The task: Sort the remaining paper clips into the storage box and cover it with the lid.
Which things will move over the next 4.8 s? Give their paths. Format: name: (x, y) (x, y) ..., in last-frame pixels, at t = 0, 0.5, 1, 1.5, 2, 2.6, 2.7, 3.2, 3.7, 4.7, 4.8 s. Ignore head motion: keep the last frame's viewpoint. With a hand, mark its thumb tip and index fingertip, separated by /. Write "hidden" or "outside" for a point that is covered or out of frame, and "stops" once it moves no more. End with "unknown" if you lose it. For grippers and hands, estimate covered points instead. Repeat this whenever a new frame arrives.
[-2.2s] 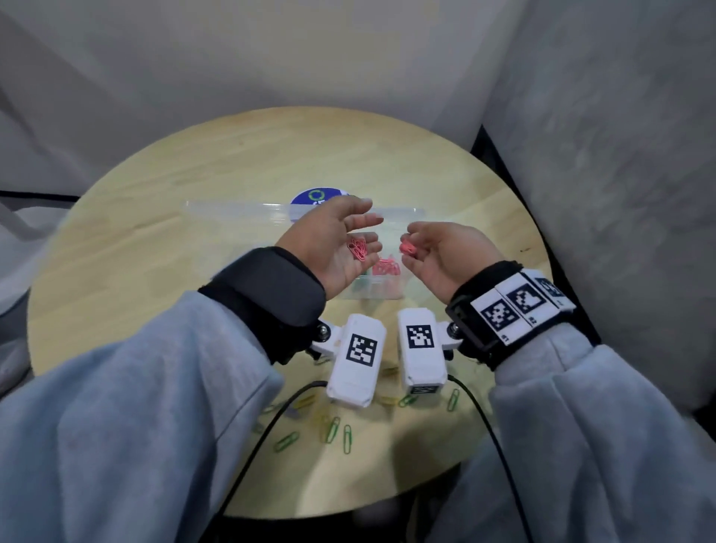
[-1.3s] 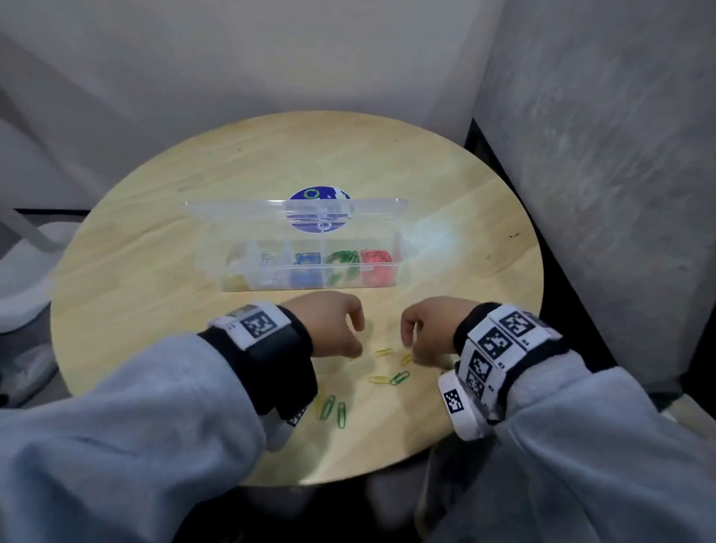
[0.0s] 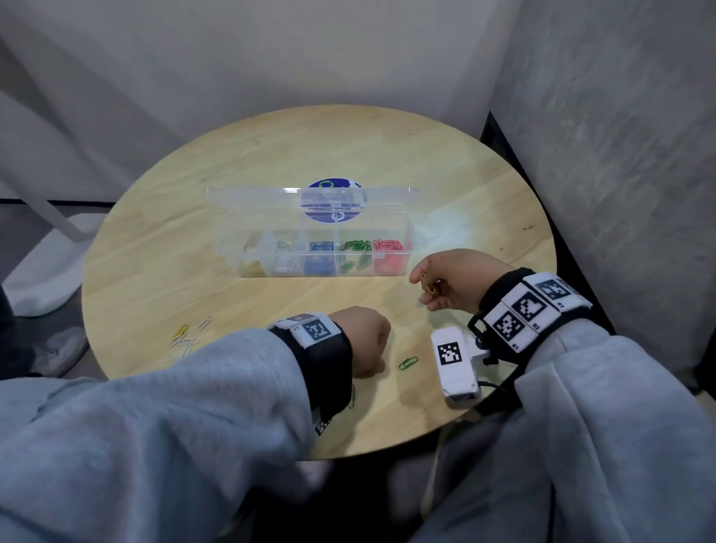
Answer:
bunch of yellow paper clips: hidden (300, 272) hidden hidden hidden (199, 289) (197, 293) hidden hidden (144, 260) (89, 238)
bunch of yellow paper clips: (431, 284) (399, 297) (368, 310) (337, 323) (335, 314) (333, 302) (336, 304) hidden hidden (350, 292) (327, 292)
left hand: (373, 358)/(376, 355) (301, 262)/(313, 259) (246, 287)/(240, 293) (217, 348)/(215, 344) (232, 349)/(228, 349) (200, 279)/(187, 277) (205, 281)/(191, 280) (265, 321)/(244, 318) (312, 364)/(322, 358) (167, 247)/(147, 244) (105, 220)/(80, 214)
right hand: (432, 282)/(415, 283) (386, 302)/(382, 300) (368, 342)/(370, 338) (334, 314)/(318, 317) (312, 367)/(312, 357) (341, 314)/(332, 303) (341, 313)/(322, 308) (330, 379)/(322, 365) (351, 315)/(356, 308) (341, 277)/(331, 282) (317, 273)/(309, 281)

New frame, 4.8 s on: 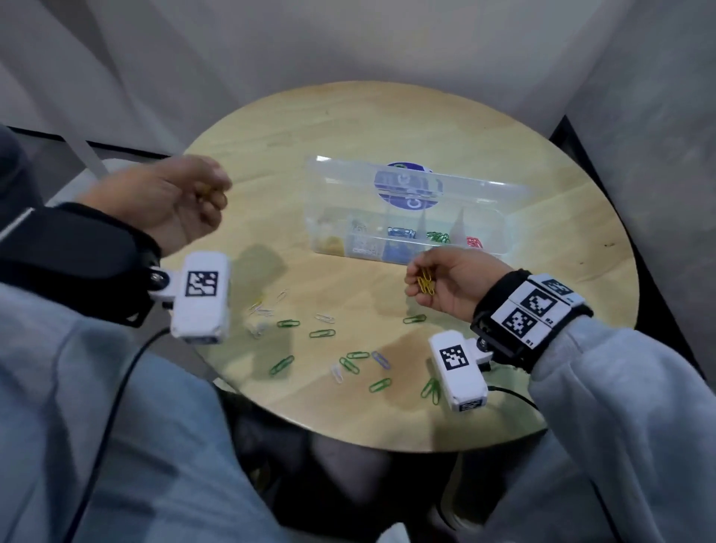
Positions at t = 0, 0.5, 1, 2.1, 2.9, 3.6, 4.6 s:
bunch of yellow paper clips: (206, 190) (178, 204) (193, 203) (311, 198) hidden hidden hidden
bunch of yellow paper clips: (426, 283) (343, 293) (267, 302) hidden hidden hidden hidden
left hand: (219, 174)/(208, 164) (187, 186)/(192, 177) (201, 184)/(207, 176) (303, 153)/(332, 170) (243, 268)/(242, 268) (259, 307)/(271, 310) (268, 309)/(273, 301)
right hand: (413, 261)/(411, 269) (268, 300)/(255, 297) (283, 293)/(276, 291) (340, 210)/(338, 196) (336, 255)/(322, 256) (321, 316)/(324, 314) (303, 298)/(296, 283)

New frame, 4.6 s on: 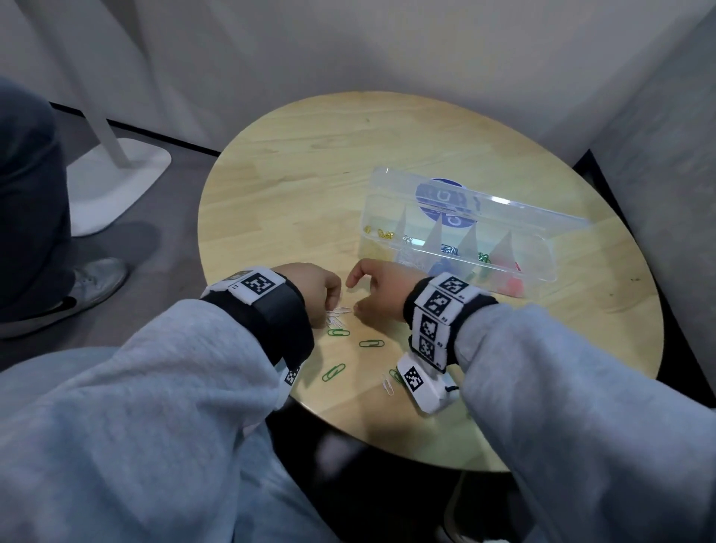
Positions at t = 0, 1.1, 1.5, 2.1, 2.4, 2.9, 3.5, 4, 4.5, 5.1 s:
bunch of white paper clips: hidden hidden hidden (304, 284) (326, 294) (364, 311) (413, 332) hidden hidden (400, 236)
bunch of white paper clips: hidden (401, 302) (388, 311) (414, 313) (427, 314) (513, 329) (616, 340) (599, 324) (555, 323) hidden
left hand: (319, 315)/(327, 308) (325, 312)/(338, 308) (322, 310)/(325, 314) (329, 281)/(331, 283) (325, 331)/(332, 325) (356, 314)/(353, 301) (412, 359)/(416, 355) (393, 392)/(401, 387) (412, 291)/(416, 288) (412, 222)/(426, 222)
right hand: (355, 307)/(348, 291) (388, 295)/(376, 291) (366, 306)/(364, 299) (365, 327)/(368, 326) (406, 311)/(415, 305) (506, 321)/(503, 314) (603, 320)/(602, 316) (581, 297)/(579, 302) (549, 316)/(538, 305) (443, 231)/(444, 213)

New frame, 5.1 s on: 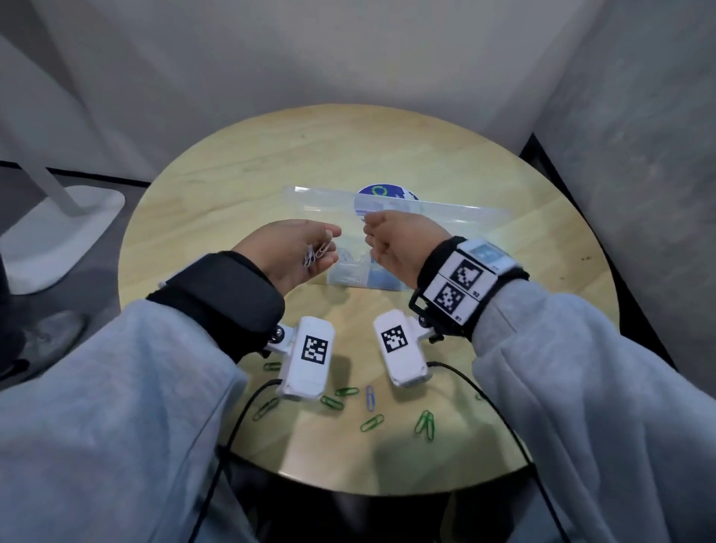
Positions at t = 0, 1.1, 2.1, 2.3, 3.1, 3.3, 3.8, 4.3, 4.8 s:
green paper clip: (308, 369) (308, 369) (308, 369) (308, 369) (308, 369) (308, 369) (308, 369) (308, 369) (340, 336)
green paper clip: (273, 366) (273, 366) (273, 366) (273, 366) (289, 367) (308, 359) (361, 337) stops
left hand: (327, 236)/(339, 235) (270, 351)/(258, 345) (276, 386)/(274, 387) (297, 340)/(286, 325) (278, 372)/(276, 371) (296, 359)/(295, 355) (319, 333)/(302, 323) (309, 376)/(305, 373) (332, 347)/(333, 334)
right hand: (367, 240)/(362, 222) (394, 265)/(377, 275) (419, 388)/(396, 344) (411, 364)/(392, 348) (441, 400)/(422, 390) (433, 425)/(406, 412) (421, 414)/(424, 414) (491, 311)/(483, 305) (489, 321)/(499, 316)

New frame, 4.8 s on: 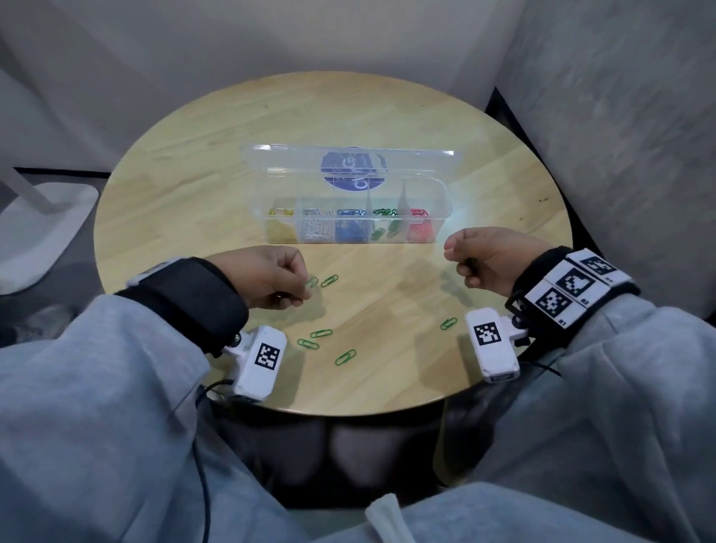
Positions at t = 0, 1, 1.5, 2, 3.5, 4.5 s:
green paper clip: (329, 280) (329, 280) (329, 280) (329, 280) (335, 243) hidden
left hand: (304, 293)/(301, 279) (323, 338)/(328, 328) (310, 269)/(306, 274) (319, 246)/(306, 266) (340, 249)/(329, 248) (399, 192)/(400, 188)
right hand: (446, 257)/(452, 249) (432, 314)/(437, 309) (395, 289)/(385, 293) (346, 341)/(345, 335) (408, 197)/(389, 184) (485, 318)/(483, 315)

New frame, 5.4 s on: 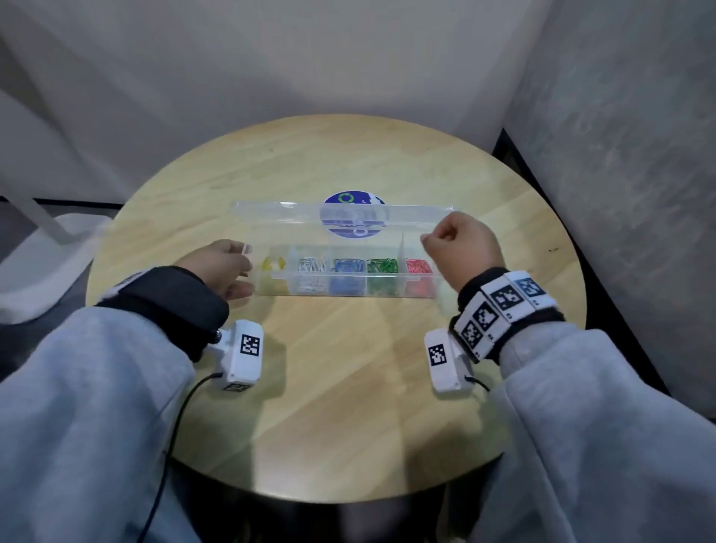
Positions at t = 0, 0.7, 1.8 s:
clear plastic storage box with hinged lid: (347, 253) (351, 266) (344, 269)
left hand: (248, 264)/(251, 251) (245, 291)/(247, 245) (277, 264)/(282, 234)
right hand: (428, 234)/(433, 237) (448, 250)/(435, 227) (414, 275)/(417, 234)

